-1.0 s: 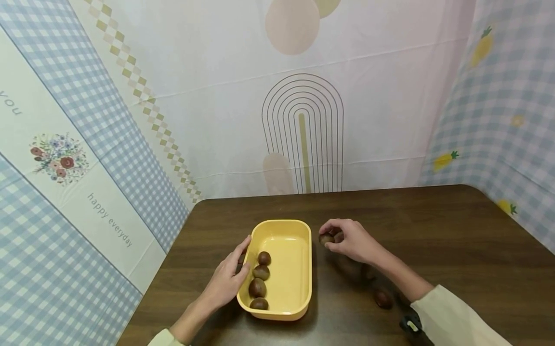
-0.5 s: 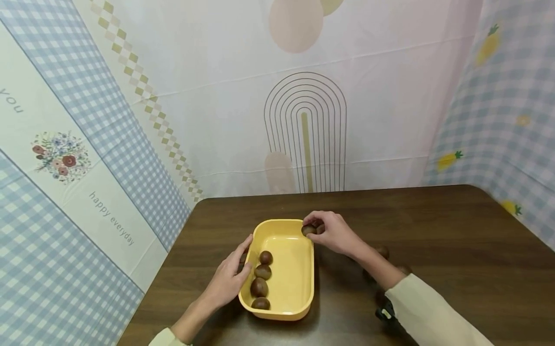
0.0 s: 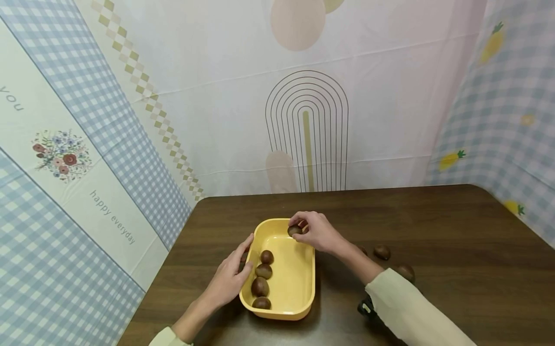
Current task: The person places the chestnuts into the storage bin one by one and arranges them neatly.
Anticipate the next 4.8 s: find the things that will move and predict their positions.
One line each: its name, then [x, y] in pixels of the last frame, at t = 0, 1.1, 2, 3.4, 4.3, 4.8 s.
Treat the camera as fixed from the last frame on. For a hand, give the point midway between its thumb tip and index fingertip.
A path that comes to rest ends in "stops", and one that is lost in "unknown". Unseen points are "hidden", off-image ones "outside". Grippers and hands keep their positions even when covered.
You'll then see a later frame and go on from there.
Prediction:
brown chestnut: [295, 232] [278, 240] [270, 245] stops
right hand: [293, 232] [276, 241] [272, 240] [339, 232] [354, 253] [353, 252]

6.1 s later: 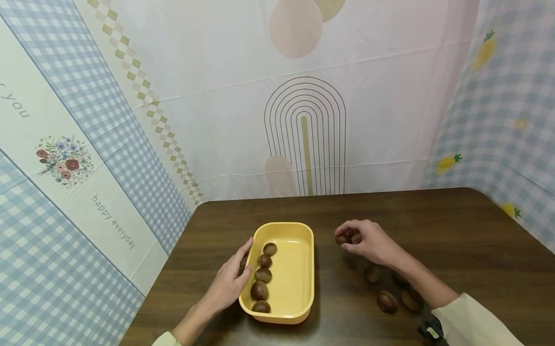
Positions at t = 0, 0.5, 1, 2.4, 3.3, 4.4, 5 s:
brown chestnut: [342, 239] [323, 239] [296, 251] [279, 304] stops
right hand: [340, 240] [322, 240] [295, 254] [275, 297] [284, 263] [359, 235] [390, 257]

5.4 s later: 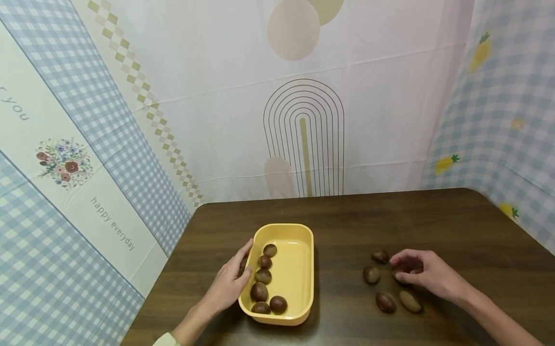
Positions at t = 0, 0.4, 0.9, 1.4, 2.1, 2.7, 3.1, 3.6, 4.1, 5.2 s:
brown chestnut: [401, 275] [401, 275] [401, 268] [382, 255] [336, 247] [290, 260] [280, 268] [276, 279] [276, 288] [273, 291]
right hand: [393, 268] [395, 274] [395, 266] [377, 253] [331, 247] [289, 260] [278, 268] [273, 279] [271, 281] [274, 264]

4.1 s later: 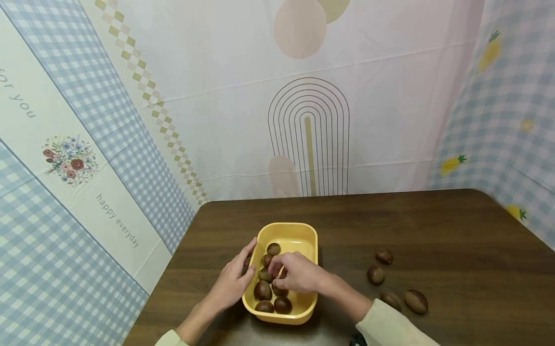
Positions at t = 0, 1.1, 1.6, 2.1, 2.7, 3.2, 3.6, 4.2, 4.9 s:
brown chestnut: [384, 257] [384, 257] [384, 257] [384, 257] [384, 257] [385, 259] [384, 256] [355, 244] [303, 244]
right hand: [275, 280] [278, 264] [319, 235] [362, 237] [378, 256] [382, 259] [380, 255] [353, 243] [302, 245]

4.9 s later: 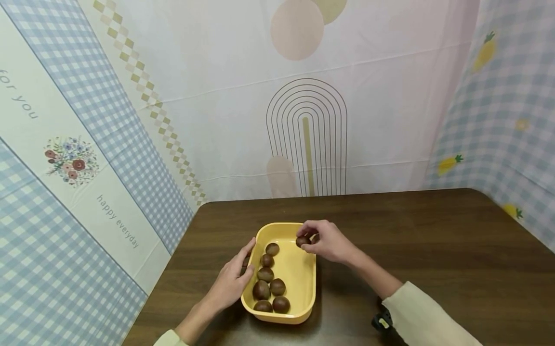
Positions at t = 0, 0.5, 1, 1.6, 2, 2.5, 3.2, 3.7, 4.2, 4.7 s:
brown chestnut: [303, 241] [283, 253] [279, 267] [281, 275] stops
right hand: [302, 243] [280, 253] [277, 266] [275, 264] [288, 242] [330, 231] [363, 253] [370, 267] [369, 272] [367, 266]

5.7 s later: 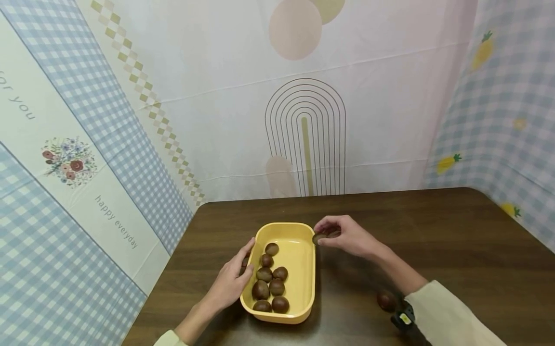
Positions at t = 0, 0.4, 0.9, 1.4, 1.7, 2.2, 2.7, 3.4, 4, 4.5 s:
brown chestnut: [320, 239] [295, 241] [280, 250] [278, 260] [280, 263] stops
right hand: [318, 237] [292, 240] [278, 249] [275, 257] [276, 260] [280, 247] [313, 239] [359, 265] [378, 291] [378, 299]

